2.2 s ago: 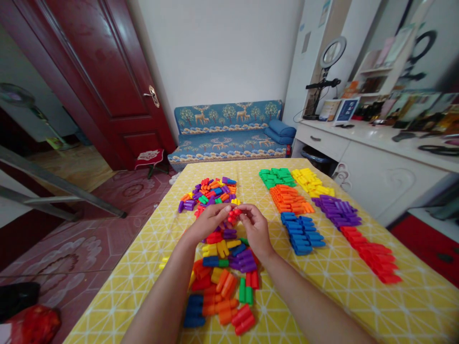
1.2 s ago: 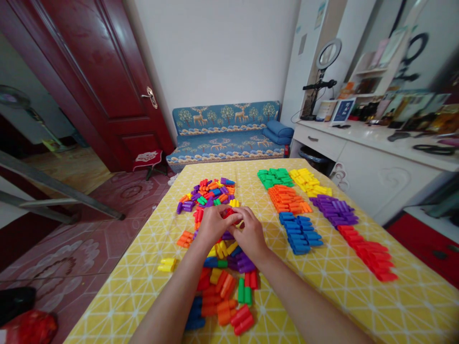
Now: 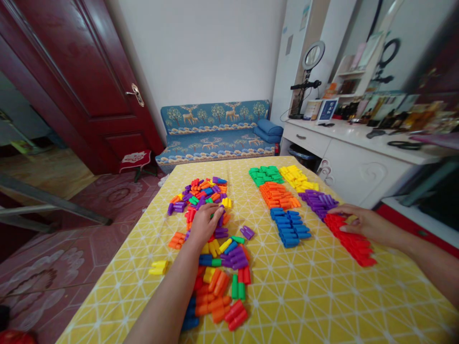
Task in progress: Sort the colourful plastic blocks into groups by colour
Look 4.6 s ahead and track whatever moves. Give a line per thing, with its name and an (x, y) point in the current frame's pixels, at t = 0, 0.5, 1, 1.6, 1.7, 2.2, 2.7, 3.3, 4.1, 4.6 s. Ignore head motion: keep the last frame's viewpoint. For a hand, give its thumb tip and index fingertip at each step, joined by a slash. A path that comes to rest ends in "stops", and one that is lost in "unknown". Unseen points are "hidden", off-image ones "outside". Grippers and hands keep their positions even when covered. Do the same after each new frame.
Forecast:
purple plastic block: (247, 232) (247, 232) (247, 232) (247, 232) (247, 232) (247, 232) (246, 231) (241, 226) (276, 204) (297, 206)
left hand: (222, 209)/(225, 210) (222, 208)/(225, 210) (222, 209)/(225, 210) (222, 209)/(225, 210) (222, 209)/(225, 210) (222, 209)/(225, 211) (212, 202)/(217, 207) (245, 235)/(248, 224) (229, 217)/(233, 207) (219, 212)/(222, 206)
right hand: (339, 226)/(329, 215) (339, 226)/(329, 215) (337, 223)/(329, 211) (314, 216)/(312, 211) (315, 216)/(312, 211) (307, 212)/(305, 206) (248, 236)/(241, 229) (245, 226)/(245, 229) (265, 215)/(266, 203) unknown

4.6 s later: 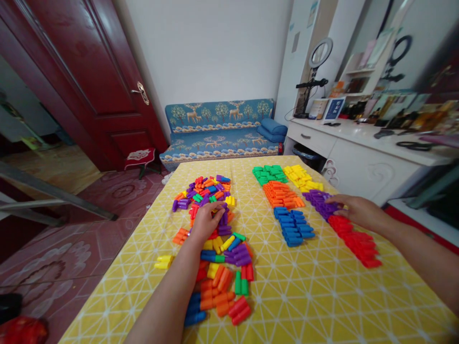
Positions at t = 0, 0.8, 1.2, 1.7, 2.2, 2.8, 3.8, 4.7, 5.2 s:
purple plastic block: (301, 205) (334, 209) (334, 209) hidden hidden hidden hidden hidden hidden
heap of mixed-colour blocks: (204, 190) (204, 190) (204, 190) (204, 190) (207, 196) (206, 203) (209, 210) (197, 207) (193, 206)
left hand: (223, 210)/(226, 204) (221, 206)/(223, 203) (219, 215)/(216, 202) (210, 219)/(217, 208) (226, 188)/(226, 177) (230, 188)/(227, 185) (218, 188)/(216, 182) (224, 223)/(221, 205) (216, 217)/(216, 209)

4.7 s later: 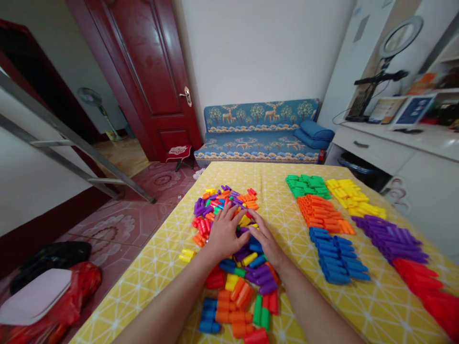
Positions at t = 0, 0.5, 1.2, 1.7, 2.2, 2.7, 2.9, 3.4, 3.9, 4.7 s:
orange plastic block: (251, 204) (248, 204) (269, 229) (269, 231) (352, 217) (348, 222) (344, 224) stops
red plastic block: hidden hidden hidden hidden hidden hidden hidden (226, 205) (226, 205) (244, 216)
left hand: (248, 232)/(247, 212) (241, 223)/(242, 214) (240, 222)/(242, 216) (240, 222)/(242, 216) (240, 222)/(242, 217) (240, 223)/(241, 216) (241, 222)/(242, 216) (240, 223)/(242, 216) (232, 221)/(239, 213) (242, 222)/(241, 218)
right hand: (250, 225)/(249, 210) (255, 213)/(248, 201) (267, 223)/(269, 219) (268, 235)/(266, 228) (361, 218)/(364, 207) (353, 222)/(354, 220) (353, 223)/(353, 223) (324, 215)/(320, 208) (258, 231)/(244, 214) (249, 216)/(248, 212)

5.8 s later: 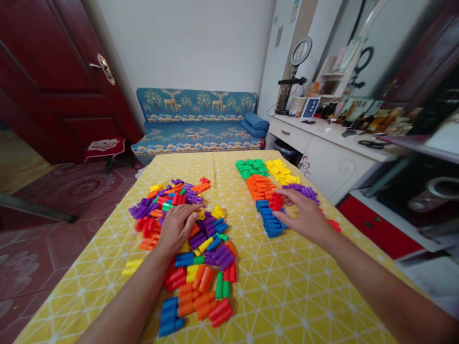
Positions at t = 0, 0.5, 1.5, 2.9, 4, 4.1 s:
red plastic block: (276, 202) (351, 239) hidden (351, 263) stops
yellow plastic block: (202, 214) (202, 214) (202, 214) (202, 218) (285, 173) (289, 171)
right hand: (276, 211)/(274, 192) (356, 249)/(344, 230) (313, 263)/(301, 251) (203, 228)/(199, 208) unknown

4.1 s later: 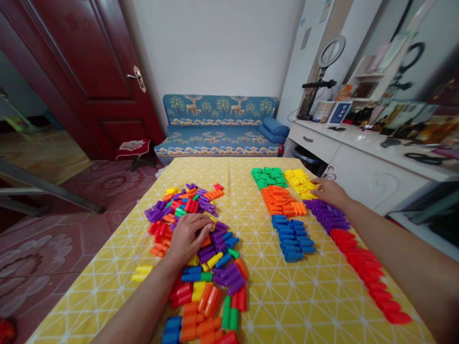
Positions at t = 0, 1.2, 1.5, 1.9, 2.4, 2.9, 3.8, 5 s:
purple plastic block: hidden hidden hidden (219, 229) (223, 232) (220, 232) (222, 224) (329, 199)
left hand: (211, 226)/(215, 225) (211, 226)/(215, 224) (211, 226)/(215, 225) (209, 224)/(213, 224) (214, 230)/(217, 224) (223, 252)/(222, 226) (215, 235)/(218, 226) (212, 231)/(219, 228)
right hand: (312, 190)/(310, 182) (314, 187)/(311, 179) (309, 183)/(308, 175) (234, 226)/(228, 213) (215, 238)/(216, 225) (223, 228)/(222, 224) (223, 228)/(231, 223) (325, 208)/(324, 194)

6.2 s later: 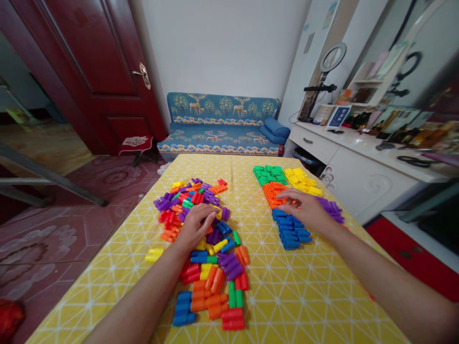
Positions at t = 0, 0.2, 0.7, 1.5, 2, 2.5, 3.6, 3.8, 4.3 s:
purple plastic block: (229, 264) (229, 264) (229, 264) (224, 217) (223, 216) (224, 216) (335, 215) stops
left hand: (215, 214)/(221, 214) (214, 214)/(220, 213) (215, 214)/(221, 212) (224, 227)/(222, 215) (223, 227)/(222, 207) (223, 228)/(222, 209) (214, 216)/(221, 215) stops
right hand: (280, 207)/(277, 201) (239, 228)/(232, 219) (225, 226)/(223, 221) (229, 213)/(224, 210) (228, 216)/(231, 215) (223, 226)/(223, 209) (341, 223)/(334, 212) (339, 221)/(332, 210) (339, 218)/(332, 208)

